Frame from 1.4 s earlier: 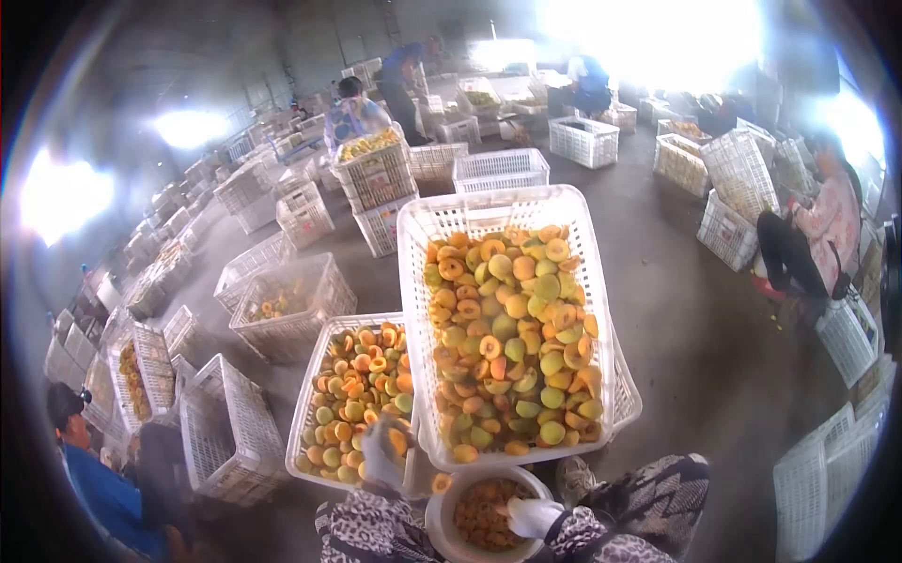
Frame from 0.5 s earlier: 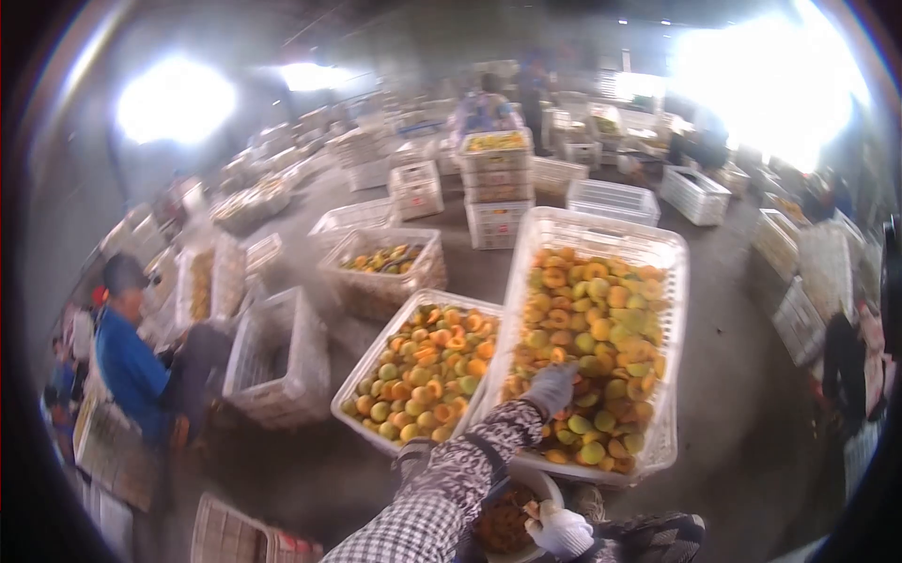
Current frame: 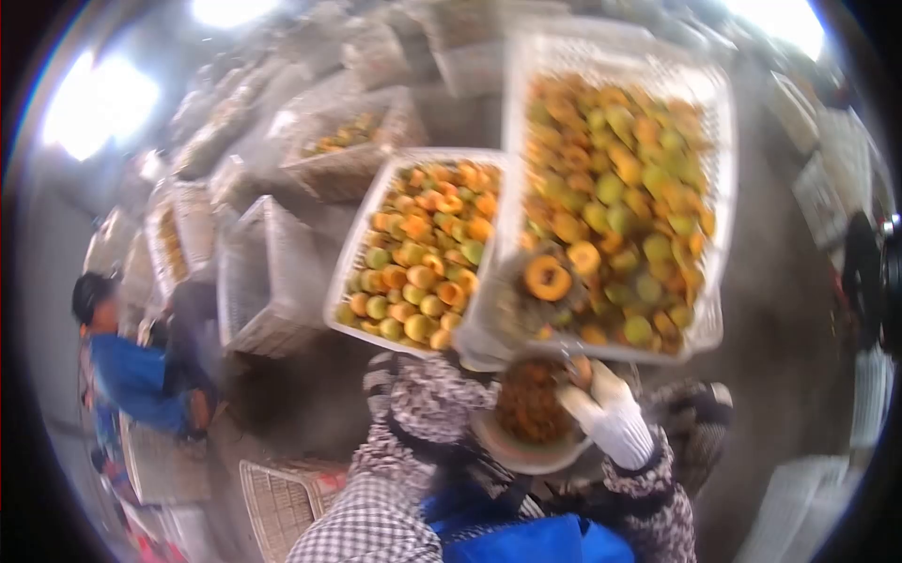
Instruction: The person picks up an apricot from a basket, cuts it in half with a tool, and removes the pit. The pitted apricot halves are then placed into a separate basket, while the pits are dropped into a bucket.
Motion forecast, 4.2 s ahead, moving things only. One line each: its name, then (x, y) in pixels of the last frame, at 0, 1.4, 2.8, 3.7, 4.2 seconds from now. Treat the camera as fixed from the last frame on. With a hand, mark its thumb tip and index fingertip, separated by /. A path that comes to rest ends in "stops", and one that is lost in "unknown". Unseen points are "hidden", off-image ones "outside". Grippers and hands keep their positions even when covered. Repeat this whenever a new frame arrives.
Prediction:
pitting tool with wooden handle and metal loop: (578, 370) (551, 365) (557, 410) (557, 405) (581, 423)
apricot half: (547, 277) (548, 340) hidden hidden hidden
left hand: (533, 265)/(558, 257) (541, 298)/(569, 329) (435, 300)/(438, 305) (438, 263)/(419, 244) (548, 229)/(550, 211)
right hand: (570, 393)/(570, 373) (550, 382)/(546, 381) (557, 422)/(569, 413) (565, 413)/(574, 411) (590, 430)/(597, 433)

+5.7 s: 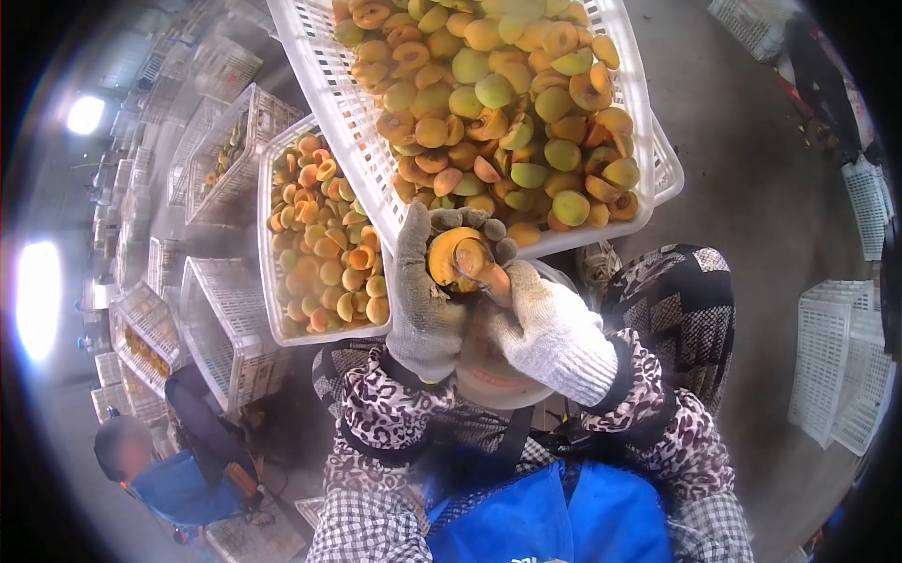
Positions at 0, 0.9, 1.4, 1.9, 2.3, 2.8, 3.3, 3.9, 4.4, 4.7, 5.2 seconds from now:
pitting tool with wooden handle and metal loop: (489, 276) (502, 288) (504, 292) (503, 288) (503, 300) (506, 301) (523, 309) (516, 315) (486, 331) (549, 335) (520, 333)
apricot half: (457, 259) (486, 269) (481, 270) (484, 279) (486, 279) (496, 280) (507, 281) (501, 285) (480, 275) (426, 279) hidden
left hand: (415, 213)/(461, 222) (476, 235)/(494, 240) (472, 239)/(496, 246) (489, 248)/(493, 234) (486, 241)/(499, 247) (501, 244)/(509, 246) (516, 234)/(517, 251) (497, 240)/(511, 265) (469, 222)/(474, 243) (409, 253)/(418, 251) (321, 246)/(309, 236)
right hand: (494, 313)/(508, 288) (511, 314)/(523, 301) (510, 323)/(517, 303) (521, 312)/(527, 303) (501, 332)/(511, 319) (505, 330)/(513, 312) (520, 347)/(511, 346) (514, 342)/(518, 349) (483, 368)/(479, 360) (552, 345)/(570, 331) (523, 347)/(540, 334)

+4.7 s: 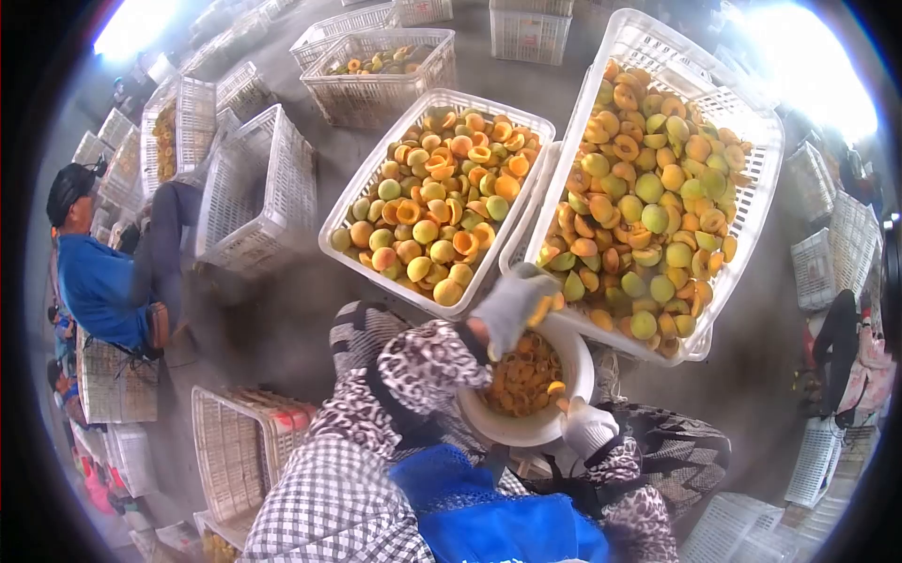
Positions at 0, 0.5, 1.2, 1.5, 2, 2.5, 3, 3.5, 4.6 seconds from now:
pitting tool with wooden handle and metal loop: (562, 403) (558, 387) (563, 375) (582, 390) (628, 373) (627, 341) (603, 343) (597, 345) (552, 381)
apricot half: hidden hidden hidden hidden (628, 205) (632, 318) (607, 313) (611, 322) (538, 298)
left hand: (554, 278)/(553, 281) (439, 206)/(433, 190) (511, 159)/(497, 134) (626, 161)/(633, 157) (638, 203)/(638, 196) (634, 278)/(653, 298) (611, 268)/(624, 302) (620, 275)/(623, 309) (546, 256)/(551, 281)
right hand: (562, 411)/(578, 408) (556, 398)/(571, 396) (562, 384)/(574, 371) (583, 401)/(598, 399) (622, 392)/(631, 370) (620, 362)/(632, 354) (601, 363)/(592, 353) (587, 368)/(576, 364) (554, 402)/(555, 393)

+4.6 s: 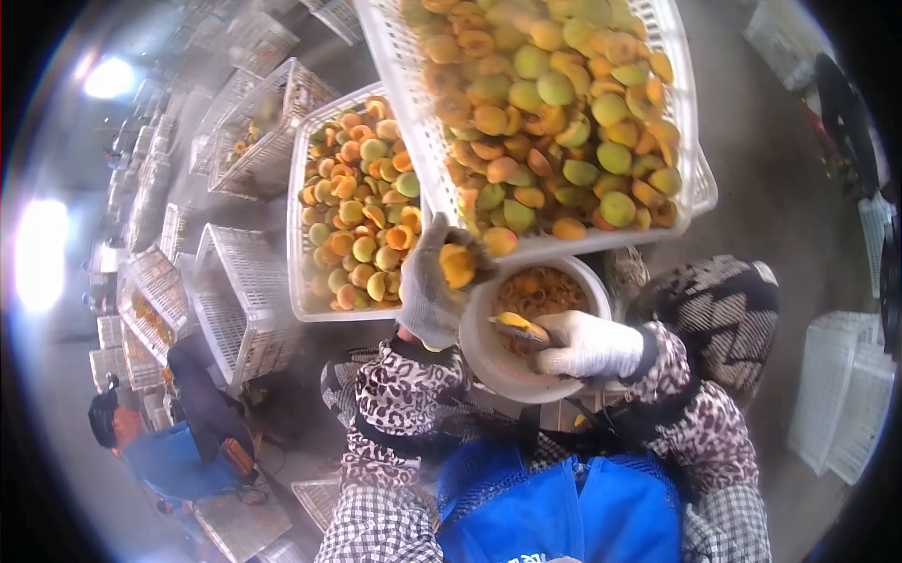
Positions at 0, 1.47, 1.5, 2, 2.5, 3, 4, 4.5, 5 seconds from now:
pitting tool with wooden handle and metal loop: (531, 334) (551, 264) (548, 266) (576, 237) (557, 274) (548, 288) (565, 328) (530, 331) (594, 342)
left hand: (437, 218)/(460, 239) (530, 212)/(540, 208) (522, 211)/(539, 207) (542, 230)/(548, 218) (533, 222)/(556, 227) (534, 214)/(560, 235) (431, 226)/(449, 233) (349, 252)/(320, 249) (374, 165)/(369, 148)
right hand: (543, 356)/(544, 343) (563, 293)/(575, 265) (562, 296)/(573, 269) (558, 265)/(562, 242) (558, 304)/(573, 286) (547, 312)/(553, 310) (567, 346)/(575, 327) (540, 345)/(555, 329) (600, 346)/(604, 340)

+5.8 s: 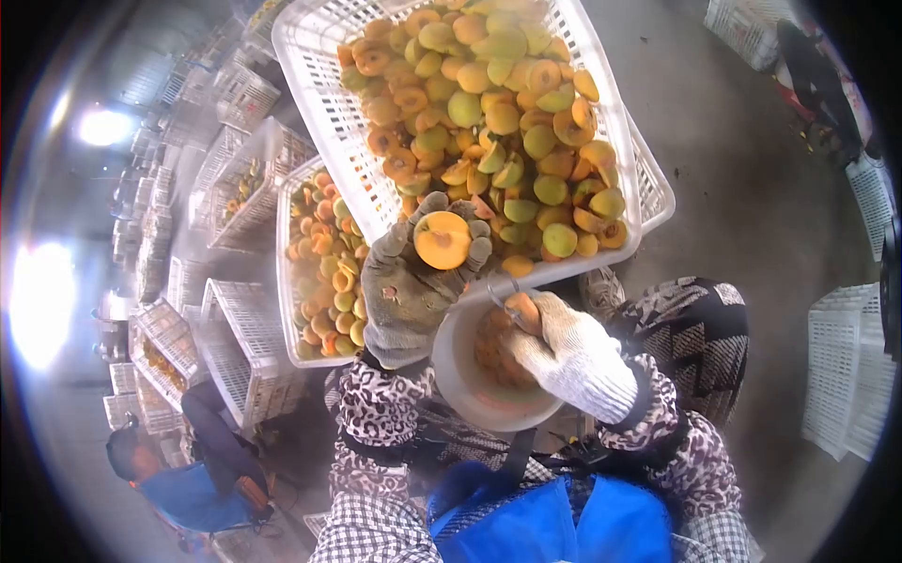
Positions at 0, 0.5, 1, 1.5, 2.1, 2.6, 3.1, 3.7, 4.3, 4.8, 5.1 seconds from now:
pitting tool with wooden handle and metal loop: (519, 310) (471, 308) (474, 311) (472, 318) (477, 326) (493, 328) (464, 341) (492, 375) (542, 357) (509, 315) (486, 305)
apricot half: (443, 239) (436, 285) (444, 289) (447, 294) (463, 302) (488, 302) (457, 307) hidden hidden hidden hidden
apricot half: hidden hidden hidden hidden hidden hidden hidden hidden hidden (424, 230) (444, 284)
left hand: (404, 226)/(437, 199) (414, 263)/(445, 253) (419, 265)/(440, 263) (417, 253)/(456, 262) (437, 259)/(466, 273) (499, 263)/(496, 284) (450, 264)/(463, 284) (352, 240)/(328, 233) (440, 148)/(434, 133) (390, 215)/(426, 198) (429, 270)/(449, 244)
right hand: (512, 339)/(526, 316) (469, 338)/(483, 316) (485, 341)/(489, 317) (474, 353)/(477, 343) (485, 353)/(483, 335) (493, 361)/(498, 351) (463, 375)/(460, 369) (497, 391)/(511, 375) (563, 368)/(570, 353) (517, 348)/(522, 302) (494, 330)/(507, 306)

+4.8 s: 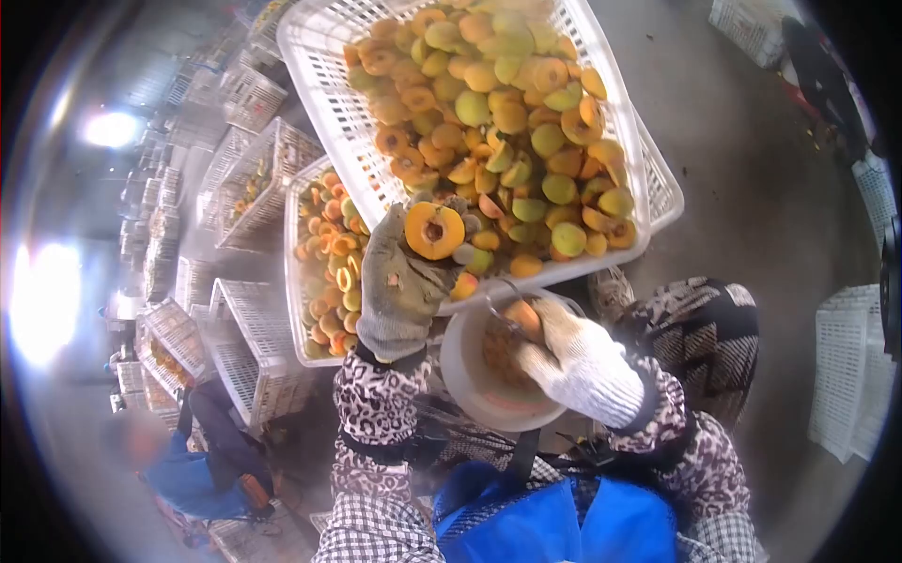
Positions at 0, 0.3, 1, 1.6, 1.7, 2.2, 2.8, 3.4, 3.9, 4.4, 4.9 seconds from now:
pitting tool with wooden handle and metal loop: (519, 315) (495, 306) (482, 310) (487, 320) (491, 317) (498, 329) (482, 332) (436, 363) (516, 375) (542, 373) (541, 345)
apricot half: (433, 229) (453, 284) (459, 298) (457, 284) (462, 285) (478, 298) (471, 305) (415, 329) hidden hidden hidden
left hand: (398, 214)/(434, 197) (438, 270)/(458, 243) (453, 275)/(463, 265) (416, 246)/(469, 251) (419, 241)/(472, 243) (466, 248)/(482, 272) (464, 262)/(472, 279) (393, 299)/(402, 309) (319, 275)/(316, 275) (409, 150)/(409, 128) (398, 176)/(395, 154)
right hand: (527, 349)/(532, 302) (503, 331)/(516, 306) (502, 336)/(513, 317) (481, 353)/(475, 353) (488, 350)/(482, 351) (491, 352)/(504, 347) (476, 363)/(479, 357) (434, 389)/(441, 390) (522, 394)/(533, 376) (558, 377)/(577, 375) (545, 365)/(548, 334)

